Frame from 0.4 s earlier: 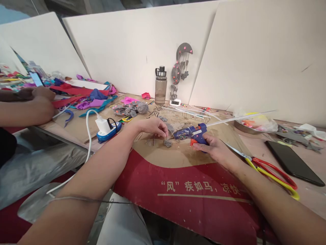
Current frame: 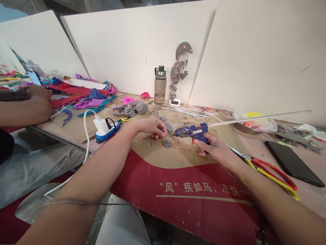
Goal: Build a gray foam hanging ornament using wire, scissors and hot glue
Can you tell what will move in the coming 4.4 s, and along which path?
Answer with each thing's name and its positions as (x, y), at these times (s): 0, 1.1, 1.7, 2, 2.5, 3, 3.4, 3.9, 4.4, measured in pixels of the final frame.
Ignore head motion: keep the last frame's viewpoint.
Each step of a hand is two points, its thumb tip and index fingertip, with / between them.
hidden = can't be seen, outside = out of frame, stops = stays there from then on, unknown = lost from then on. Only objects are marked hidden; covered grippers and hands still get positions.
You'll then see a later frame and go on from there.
blue hot glue gun: (194, 131) (191, 138) (191, 138) (190, 139) (190, 139) (190, 139) (191, 140) (192, 140) (192, 136)
right hand: (193, 141)/(194, 143) (190, 147)/(196, 151) (189, 146)/(195, 151) (190, 146)/(194, 150) (190, 146)/(192, 149) (190, 146)/(193, 150) (191, 147)/(196, 151) (192, 146)/(197, 152) (190, 145)/(192, 149)

